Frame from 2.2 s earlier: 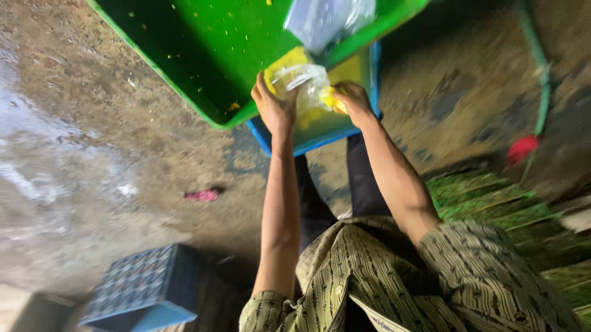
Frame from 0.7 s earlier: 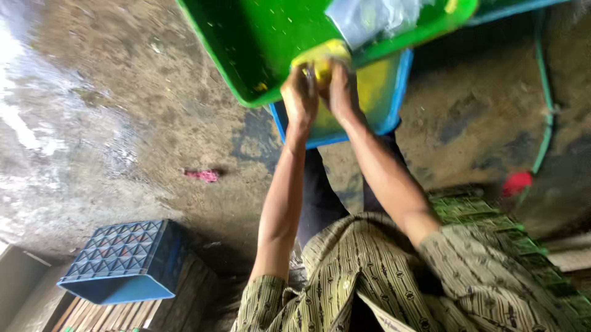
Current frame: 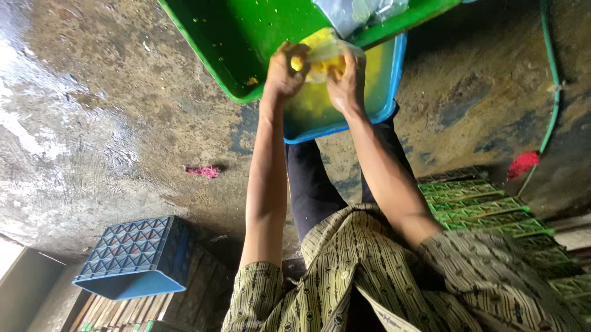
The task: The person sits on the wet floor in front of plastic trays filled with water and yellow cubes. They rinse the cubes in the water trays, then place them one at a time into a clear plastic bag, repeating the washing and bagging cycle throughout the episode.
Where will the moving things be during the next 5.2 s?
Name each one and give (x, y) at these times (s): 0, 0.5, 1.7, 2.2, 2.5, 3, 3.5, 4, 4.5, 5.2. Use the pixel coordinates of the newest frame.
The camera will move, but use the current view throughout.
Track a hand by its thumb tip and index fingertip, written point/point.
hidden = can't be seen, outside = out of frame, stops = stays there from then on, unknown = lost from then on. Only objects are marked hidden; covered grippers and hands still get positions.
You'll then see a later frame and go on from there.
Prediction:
left hand: (309, 65)/(308, 49) (321, 72)/(319, 56) outside (295, 100)/(285, 108) (305, 96)/(308, 103) (311, 97)/(315, 102) (318, 96)/(323, 100) (326, 92)/(332, 94) (323, 89)/(329, 88) (314, 84)/(318, 81)
right hand: (330, 66)/(346, 39) (339, 74)/(334, 61) unknown

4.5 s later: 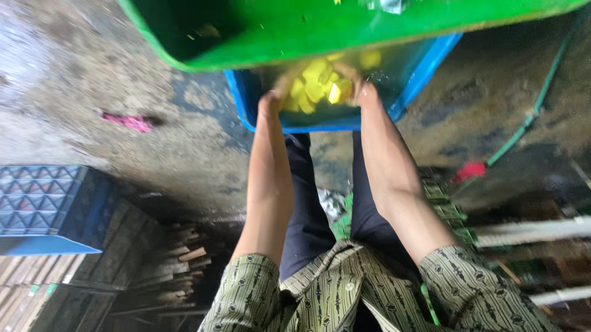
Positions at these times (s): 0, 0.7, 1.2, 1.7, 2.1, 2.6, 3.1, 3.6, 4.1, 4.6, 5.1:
handful of yellow cubes: (317, 85) (317, 87) (333, 26) outside outside hidden hidden hidden hidden hidden hidden
handful of yellow cubes: hidden hidden (340, 69) (340, 69) (340, 69) (340, 69) (340, 69) (327, 75) (326, 75) (322, 81) (322, 86)
left hand: (306, 64)/(313, 62) (297, 62)/(303, 57) outside outside (275, 30)/(265, 16) (283, 25)/(291, 21) (279, 31)/(283, 27) (293, 48)/(289, 34) (293, 63)/(299, 40) (279, 46)/(295, 52) (286, 52)/(295, 60)
right hand: (333, 47)/(319, 54) (323, 57)/(305, 57) outside outside outside outside/(379, 1) (341, 20)/outside (340, 5)/outside (331, 32)/(333, 10) (314, 30)/(315, 35) (313, 47)/(308, 50)

